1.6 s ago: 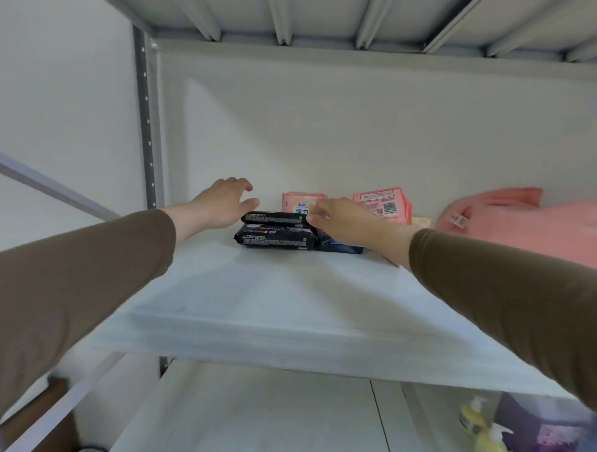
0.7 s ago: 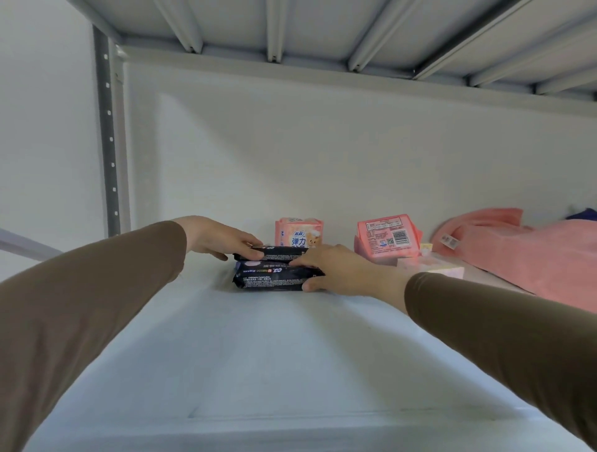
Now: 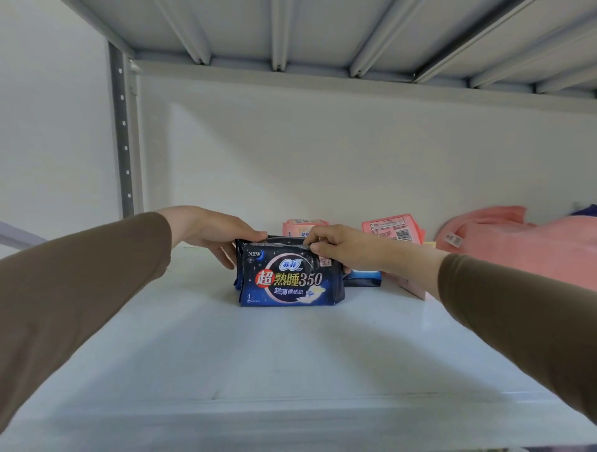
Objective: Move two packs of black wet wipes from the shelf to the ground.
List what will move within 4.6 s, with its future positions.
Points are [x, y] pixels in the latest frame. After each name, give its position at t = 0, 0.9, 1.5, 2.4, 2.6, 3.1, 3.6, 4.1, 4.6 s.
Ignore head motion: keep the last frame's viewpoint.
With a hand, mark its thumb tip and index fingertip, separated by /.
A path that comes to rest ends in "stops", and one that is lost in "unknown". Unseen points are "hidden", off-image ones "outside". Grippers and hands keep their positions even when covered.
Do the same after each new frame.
black wet wipes pack: [290, 276] [426, 295] outside outside outside outside outside outside outside
black wet wipes pack: [263, 241] [251, 260] outside hidden outside outside outside outside outside
left hand: [267, 237]/[264, 257] [230, 259]/[227, 242] unknown
right hand: [312, 242]/[308, 250] [444, 277]/[425, 253] outside outside outside outside outside outside outside

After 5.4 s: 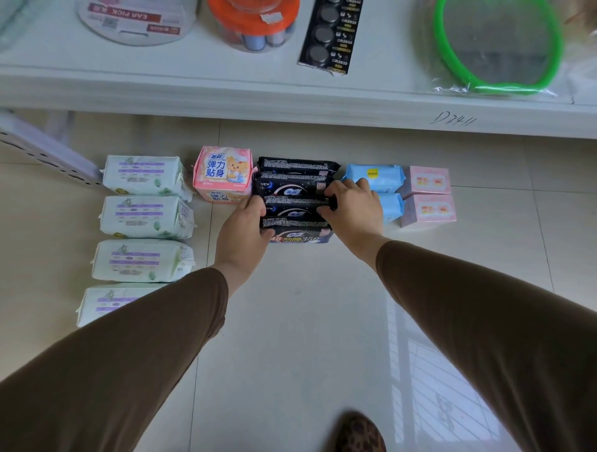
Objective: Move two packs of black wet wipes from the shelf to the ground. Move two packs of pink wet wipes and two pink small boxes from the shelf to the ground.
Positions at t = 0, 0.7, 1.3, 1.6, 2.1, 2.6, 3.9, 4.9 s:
left hand: [269, 231]/[261, 218] [261, 249]/[256, 226] unknown
right hand: [324, 207]/[330, 194] [327, 220]/[337, 201] unknown

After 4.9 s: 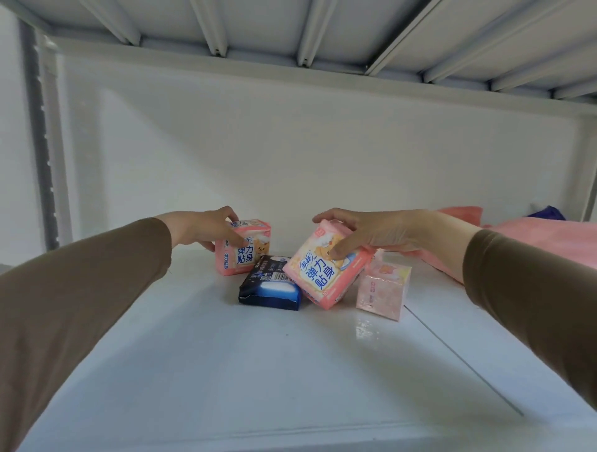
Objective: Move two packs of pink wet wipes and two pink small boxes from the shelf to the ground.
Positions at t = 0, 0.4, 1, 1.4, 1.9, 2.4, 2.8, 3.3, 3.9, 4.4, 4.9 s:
pink wet wipes pack with bear: [243, 247] [218, 231] [118, 415] hidden hidden hidden hidden outside outside outside outside
pink wet wipes pack with bear: [328, 264] [321, 243] [380, 353] outside hidden outside outside outside outside outside outside
left hand: [244, 246]/[238, 225] [217, 238]/[207, 195] outside/[114, 317] unknown
right hand: [331, 260]/[315, 230] [322, 233]/[324, 216] [406, 363]/[402, 273] unknown

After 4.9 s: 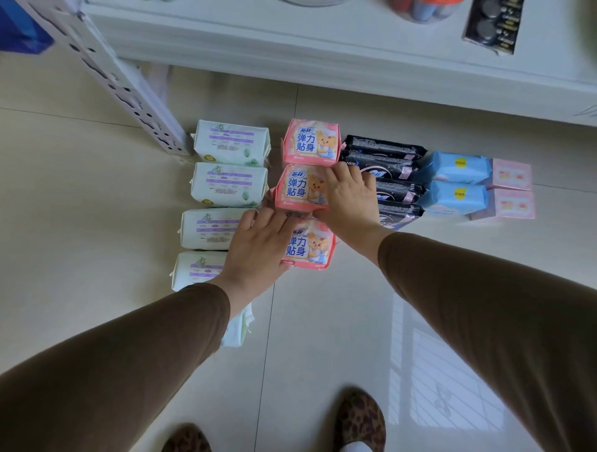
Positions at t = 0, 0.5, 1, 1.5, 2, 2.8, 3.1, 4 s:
left hand: [289, 261]/[294, 218] [293, 266]/[294, 218] [279, 284]/[264, 214] unknown
right hand: [315, 208]/[324, 168] [322, 207]/[324, 177] [329, 228]/[334, 196] unknown

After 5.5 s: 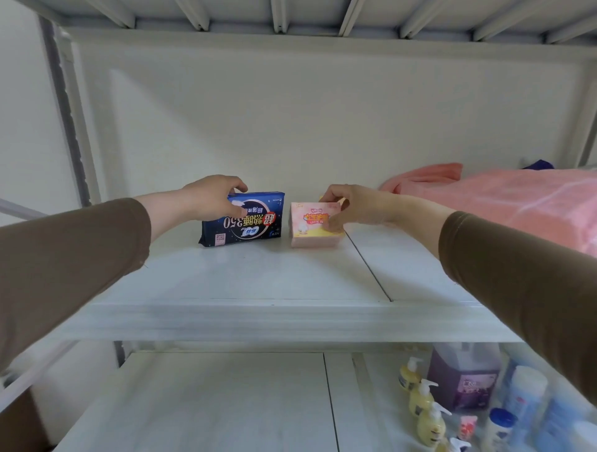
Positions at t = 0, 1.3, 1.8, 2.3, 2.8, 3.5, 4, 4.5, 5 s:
black wet wipes pack: [243, 219] outside outside outside outside outside outside outside outside
small pink box: [316, 225] [343, 434] outside outside outside outside outside outside outside
left hand: [245, 213]/[243, 191] [105, 451]/[118, 383] outside outside outside outside outside outside outside
right hand: [324, 226]/[322, 212] outside/[340, 364] outside outside outside outside outside outside outside

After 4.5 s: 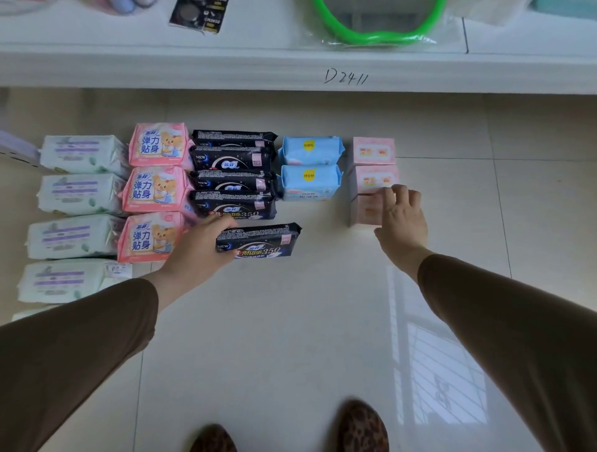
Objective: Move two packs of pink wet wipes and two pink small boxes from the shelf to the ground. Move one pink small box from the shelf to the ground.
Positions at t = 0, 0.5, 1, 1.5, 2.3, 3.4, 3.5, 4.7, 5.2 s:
black wet wipes pack: [258, 240] [243, 235] [240, 228] [239, 225] [226, 231] hidden hidden hidden hidden
left hand: [235, 253]/[239, 236] [213, 242]/[215, 223] [206, 235]/[209, 216] [204, 230]/[207, 211] [196, 251]/[197, 202] unknown
right hand: [386, 227]/[386, 193] [323, 237]/[320, 214] [304, 240]/[296, 219] [295, 239]/[285, 219] [297, 245]/[293, 200] unknown

